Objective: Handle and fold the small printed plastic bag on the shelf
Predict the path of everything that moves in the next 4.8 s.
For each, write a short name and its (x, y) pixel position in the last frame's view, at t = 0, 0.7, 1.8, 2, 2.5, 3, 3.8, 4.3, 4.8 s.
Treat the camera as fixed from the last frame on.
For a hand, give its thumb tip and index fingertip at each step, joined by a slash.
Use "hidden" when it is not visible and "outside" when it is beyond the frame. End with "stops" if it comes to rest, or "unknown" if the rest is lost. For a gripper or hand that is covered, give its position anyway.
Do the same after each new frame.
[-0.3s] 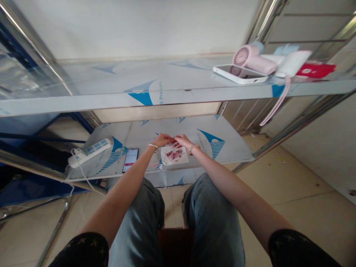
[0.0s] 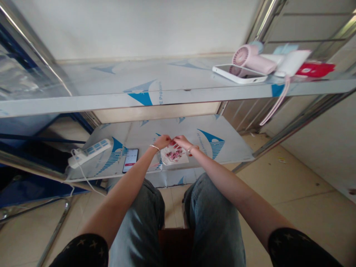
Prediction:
left hand: (171, 141)/(172, 144) (170, 142)/(169, 143) (172, 140)/(171, 141) (173, 139)/(171, 142) (175, 142)/(175, 135) (178, 147)/(175, 136) (179, 146)/(176, 138) (174, 141)/(170, 137) (176, 147)/(173, 140)

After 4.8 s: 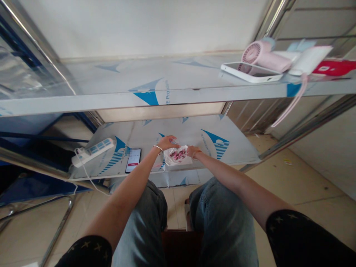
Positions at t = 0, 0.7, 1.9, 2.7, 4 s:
right hand: (186, 155)/(186, 153) (185, 154)/(187, 154) (186, 149)/(187, 149) (175, 143)/(174, 143) (186, 155)/(187, 154)

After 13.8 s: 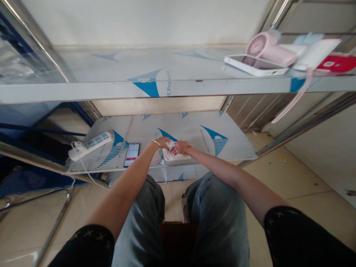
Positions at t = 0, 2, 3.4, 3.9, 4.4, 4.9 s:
small clear plastic bag: (170, 144) (172, 143) (174, 140) (174, 140) stops
left hand: (167, 151)/(170, 143) (169, 149)/(170, 142) (176, 138)/(171, 138) (172, 138)/(171, 136) stops

